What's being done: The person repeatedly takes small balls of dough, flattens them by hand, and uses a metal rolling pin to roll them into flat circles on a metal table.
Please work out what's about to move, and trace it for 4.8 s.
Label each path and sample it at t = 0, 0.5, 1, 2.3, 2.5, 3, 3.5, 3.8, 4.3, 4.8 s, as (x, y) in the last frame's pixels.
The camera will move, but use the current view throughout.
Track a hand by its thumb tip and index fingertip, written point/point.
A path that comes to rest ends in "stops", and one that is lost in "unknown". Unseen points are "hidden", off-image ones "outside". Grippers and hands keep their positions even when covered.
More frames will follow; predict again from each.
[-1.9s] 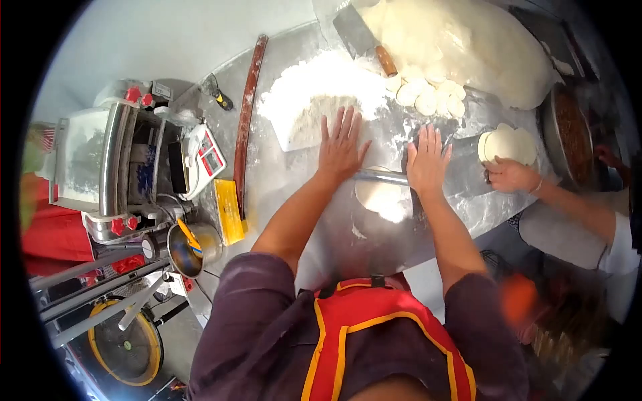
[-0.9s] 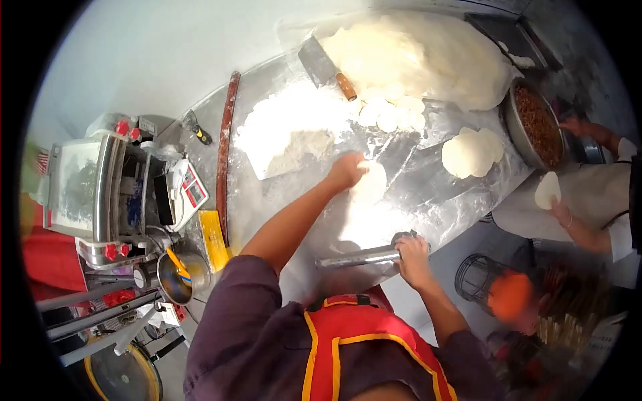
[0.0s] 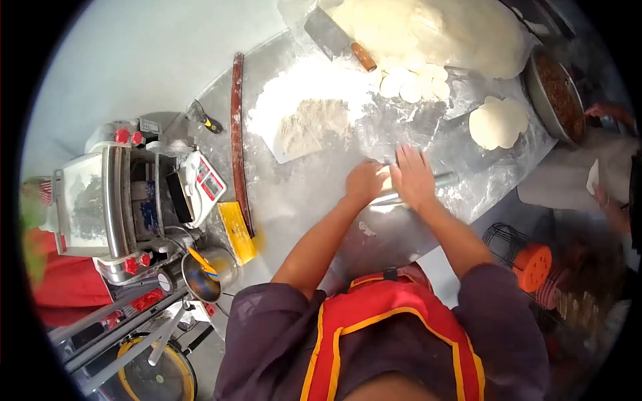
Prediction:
metal rolling pin: (409, 189) (403, 196) (398, 203) (391, 174) (396, 215) (400, 217) (405, 221) stops
round piece of dough: (385, 188) (379, 190) (371, 195) (370, 191) (360, 201) (364, 201) (472, 129) stops
round piece of dough: hidden hidden hidden hidden hidden hidden (396, 85) (344, 128) (367, 184) (369, 196)
left hand: (384, 174)/(379, 170) (377, 177)/(373, 174) (367, 179)/(364, 174) (368, 181)/(364, 177) (345, 183)/(342, 180) (372, 186)/(370, 182) (414, 103)/(411, 87) (349, 128)/(338, 121) (370, 187)/(369, 175) (409, 173)/(407, 148)
right hand: (391, 170)/(400, 150) (387, 181)/(398, 160) (385, 191)/(393, 170) (364, 158)/(372, 138) (385, 210)/(391, 185) (388, 230)/(390, 200) (390, 235)/(391, 212) stops

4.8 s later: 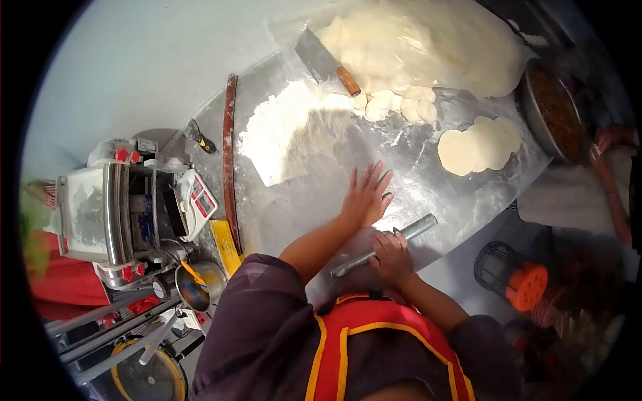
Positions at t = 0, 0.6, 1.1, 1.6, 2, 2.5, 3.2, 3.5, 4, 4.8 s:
metal rolling pin: (384, 247) (365, 243) (363, 190) (367, 236) (384, 255) (380, 248) (371, 222) (376, 255) (374, 254) (365, 227)
round piece of dough: (353, 217) (358, 229) (366, 207) (365, 222) (364, 217) (361, 225) (359, 216) (352, 226) stops
left hand: (390, 198)/(389, 174) (341, 251)/(330, 230) (343, 162)/(324, 139) (346, 231)/(335, 212) (347, 217)/(346, 208) (347, 215)/(344, 211) (347, 213)/(344, 207) (335, 217)/(331, 214) (335, 221)/(335, 215) (340, 221)/(339, 216)
right hand: (369, 260)/(374, 238) (377, 251)/(377, 235) (380, 157)/(388, 135) (379, 241)/(377, 227) (387, 259)/(392, 239) (374, 246)/(380, 224) (350, 196)/(359, 176) (368, 246)/(372, 224) (365, 245)/(370, 222) (346, 207)/(352, 184)

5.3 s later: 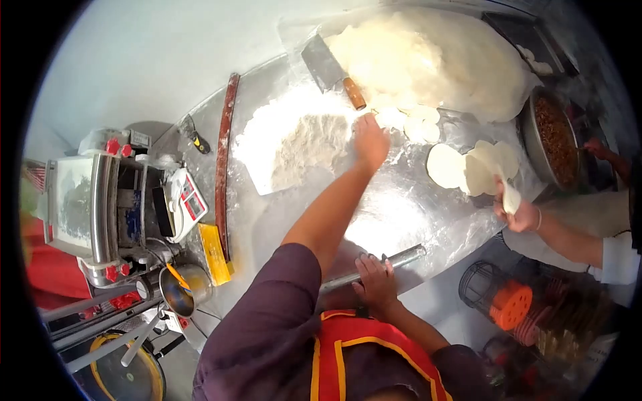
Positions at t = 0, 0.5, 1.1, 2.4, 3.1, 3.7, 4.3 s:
metal rolling pin: (373, 270) (370, 270) (369, 270) (354, 203) (362, 260) (366, 241) (364, 264)
round piece of dough: (365, 122) (336, 170) hidden (348, 219) (346, 233) (350, 239) (343, 237)
left hand: (388, 130)/(377, 118) (332, 170)/(330, 160) (368, 233)/(369, 209) (335, 163)/(323, 141) (348, 218)/(342, 207) (350, 224)/(348, 216) (335, 228)/(333, 222)
right hand: (353, 284)/(359, 261) (354, 284)/(358, 262) (354, 283)/(359, 264) (376, 170)/(387, 150) (379, 267)/(376, 254) (354, 215)/(362, 196) (359, 257)/(368, 238)

